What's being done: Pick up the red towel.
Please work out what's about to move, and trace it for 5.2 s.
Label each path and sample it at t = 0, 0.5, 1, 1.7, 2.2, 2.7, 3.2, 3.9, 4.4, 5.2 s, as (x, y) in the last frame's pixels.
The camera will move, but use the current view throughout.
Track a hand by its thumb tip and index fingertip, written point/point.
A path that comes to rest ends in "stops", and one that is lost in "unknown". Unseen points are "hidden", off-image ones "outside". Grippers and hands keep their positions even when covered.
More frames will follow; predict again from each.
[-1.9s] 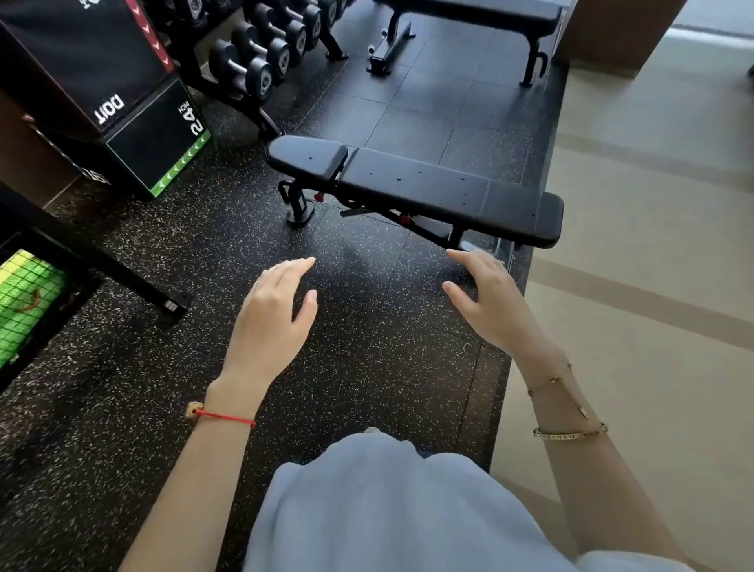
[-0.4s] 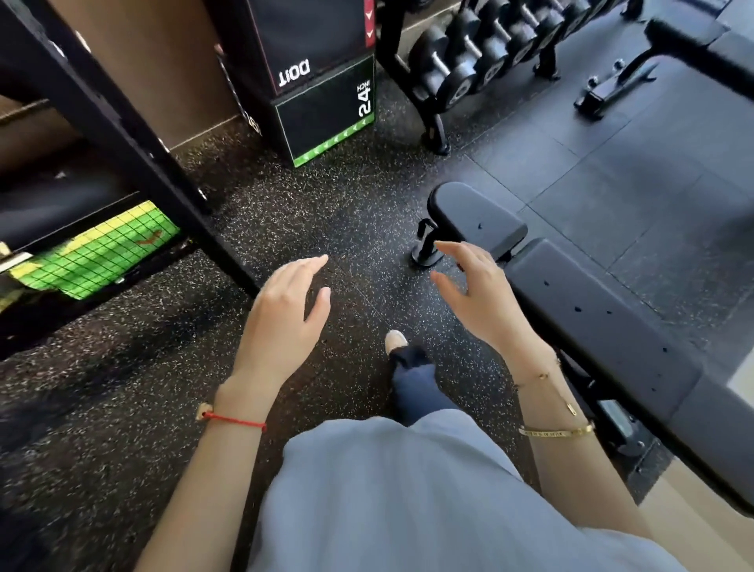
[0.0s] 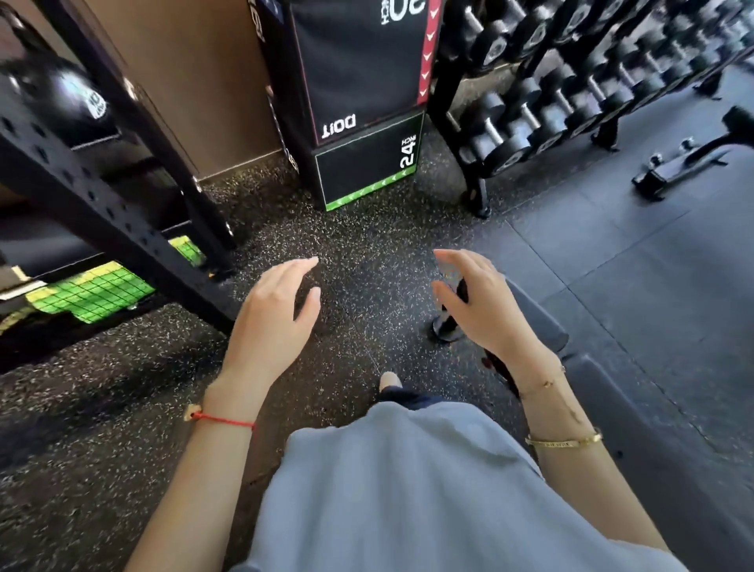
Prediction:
left hand: (313, 288)/(314, 258) (301, 150)/(298, 133) (262, 20)/(261, 7) outside outside stops
right hand: (436, 282)/(437, 254) (405, 135)/(404, 119) (342, 25)/(342, 15) outside outside outside outside outside outside outside

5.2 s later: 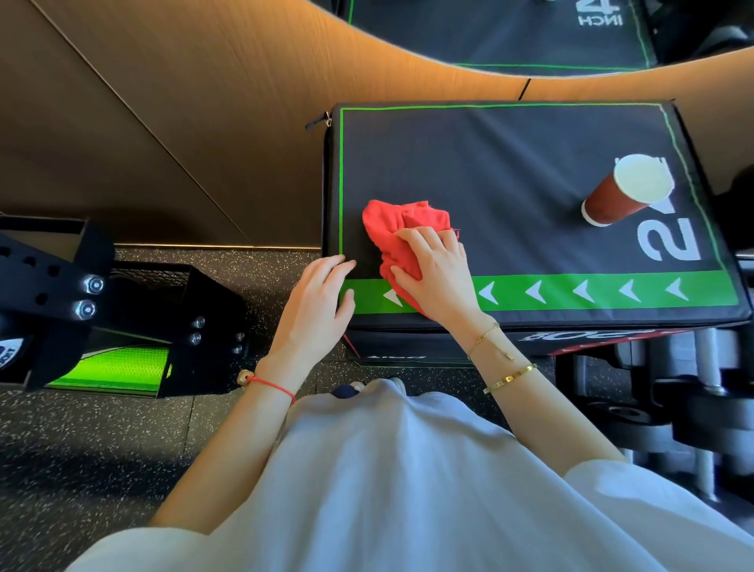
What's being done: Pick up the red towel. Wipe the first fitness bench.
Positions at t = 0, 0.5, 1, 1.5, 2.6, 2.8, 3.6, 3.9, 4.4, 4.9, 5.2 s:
red towel: (406, 245) (456, 289) (455, 460) outside outside outside outside outside outside outside outside
left hand: (346, 290)/(348, 263) (378, 302)/(390, 275) (367, 385)/(396, 372) outside outside outside outside outside outside outside outside
right hand: (395, 264)/(400, 238) (446, 313)/(460, 282) (429, 470)/(468, 458) outside outside outside outside outside outside outside outside

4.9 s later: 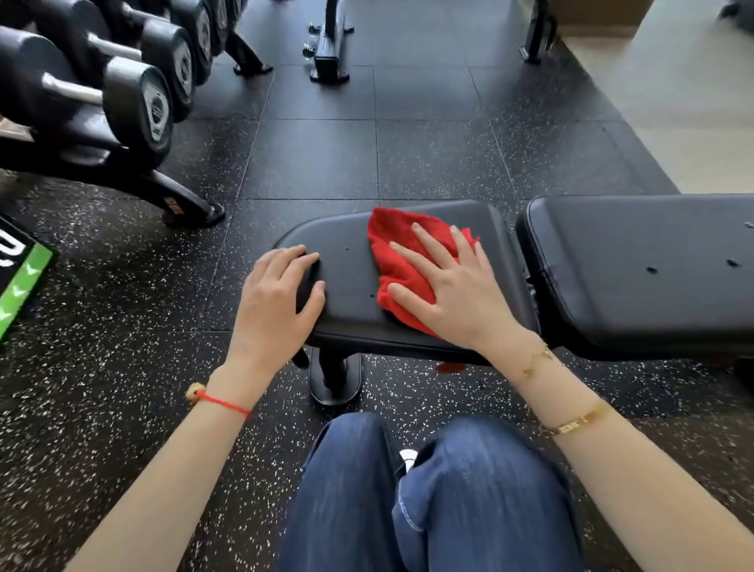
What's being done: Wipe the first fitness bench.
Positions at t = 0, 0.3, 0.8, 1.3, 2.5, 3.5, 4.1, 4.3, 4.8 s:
red towel: (418, 262) (408, 232) (392, 232) (380, 242) (407, 275) (342, 264) (408, 270) (465, 258) (453, 261)
left hand: (315, 285)/(308, 258) (315, 282)/(311, 260) (306, 281)/(294, 251) (300, 284)/(292, 251) (301, 284)/(294, 252) (293, 300)/(287, 274) (331, 280)/(331, 256) (346, 275)/(348, 254) (344, 275)/(350, 257)
right hand: (391, 288)/(393, 243) (371, 247)/(381, 209) (359, 245)/(360, 209) (347, 261)/(352, 223) (386, 299)/(385, 258) (318, 293)/(315, 247) (379, 302)/(384, 252) (439, 273)/(452, 233) (431, 281)/(437, 238)

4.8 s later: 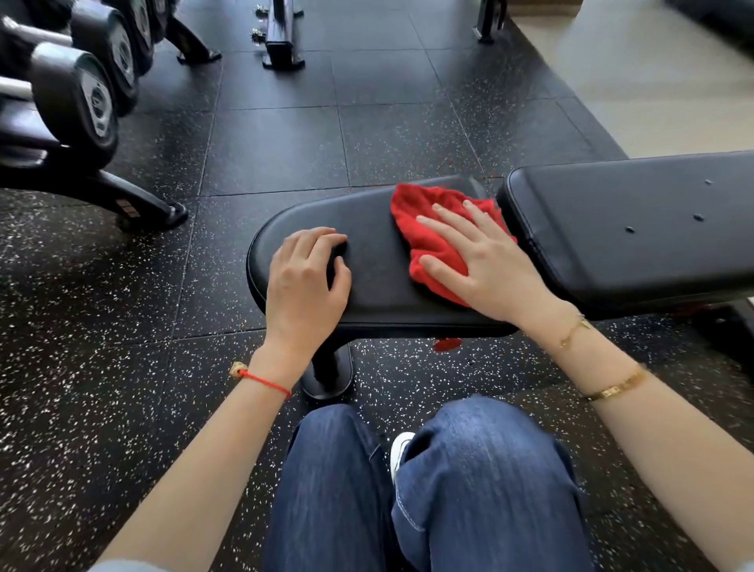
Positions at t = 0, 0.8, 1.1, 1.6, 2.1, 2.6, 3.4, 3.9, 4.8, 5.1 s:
red towel: (445, 236) (429, 255) (488, 238) (564, 235) (606, 219) (667, 216) (661, 211) (671, 203) (690, 196) (705, 232)
left hand: (336, 260)/(340, 242) (337, 263)/(339, 244) (401, 265)/(410, 238) (469, 262)/(466, 244) (479, 262)/(480, 245) (580, 249)/(580, 227) (579, 246)/(565, 223) (580, 244)/(565, 223) (589, 233)/(572, 223) (592, 243)/(573, 228)
right hand: (426, 258)/(426, 215) (416, 284)/(418, 243) (490, 246)/(496, 205) (533, 260)/(545, 221) (564, 244)/(583, 186) (628, 243)/(620, 202) (639, 244)/(612, 202) (634, 233)/(626, 186) (650, 205)/(644, 169) (680, 262)/(653, 211)

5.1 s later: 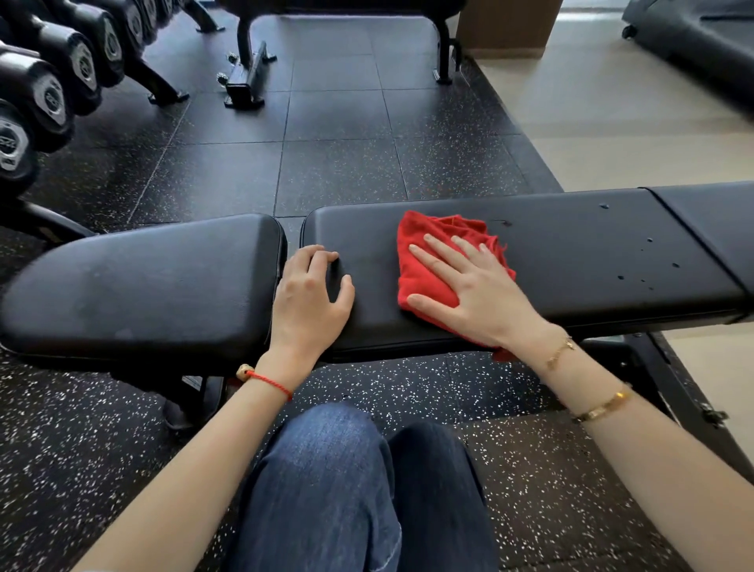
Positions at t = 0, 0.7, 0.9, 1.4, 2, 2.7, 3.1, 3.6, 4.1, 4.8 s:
red towel: (450, 271) (455, 257) (451, 230) (472, 230) (492, 239) (475, 257) (485, 282) (491, 250) (505, 229) (508, 243)
left hand: (345, 280)/(334, 264) (340, 280)/(332, 263) (338, 282)/(334, 263) (340, 289)/(345, 278) (339, 286)/(344, 279) (339, 286)/(342, 282) (399, 281)/(402, 271) (405, 286)/(407, 271) (419, 280)/(410, 270) (418, 279)/(417, 258)
right hand: (413, 301)/(414, 248) (424, 276)/(423, 234) (405, 235)/(415, 202) (429, 235)/(441, 203) (447, 245)/(456, 211) (439, 273)/(448, 228) (449, 303)/(460, 252) (450, 263)/(466, 225) (464, 237)/(476, 203) (475, 266)/(468, 224)

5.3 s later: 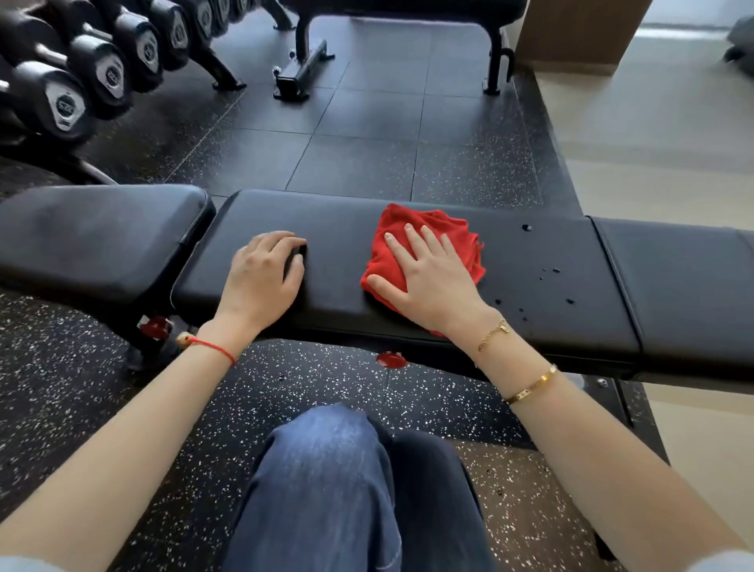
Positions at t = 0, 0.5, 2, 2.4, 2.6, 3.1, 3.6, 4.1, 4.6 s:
red towel: (422, 259) (466, 246) (490, 242) (533, 271) (533, 240) (570, 255) (571, 275) (524, 289) (477, 274)
left hand: (293, 258)/(299, 244) (338, 264)/(335, 244) (394, 264)/(395, 249) (387, 265)/(394, 249) (388, 266)/(394, 250) (387, 266)/(394, 250) (386, 266)/(394, 250) (384, 267)/(392, 250) (383, 268)/(389, 255)
right hand: (371, 277)/(390, 230) (422, 259)/(436, 221) (443, 245)/(461, 213) (492, 281)/(506, 244) (486, 236)/(503, 208) (525, 258)/(539, 226) (527, 284)/(541, 245) (490, 312)/(493, 266) (437, 301)/(440, 257)

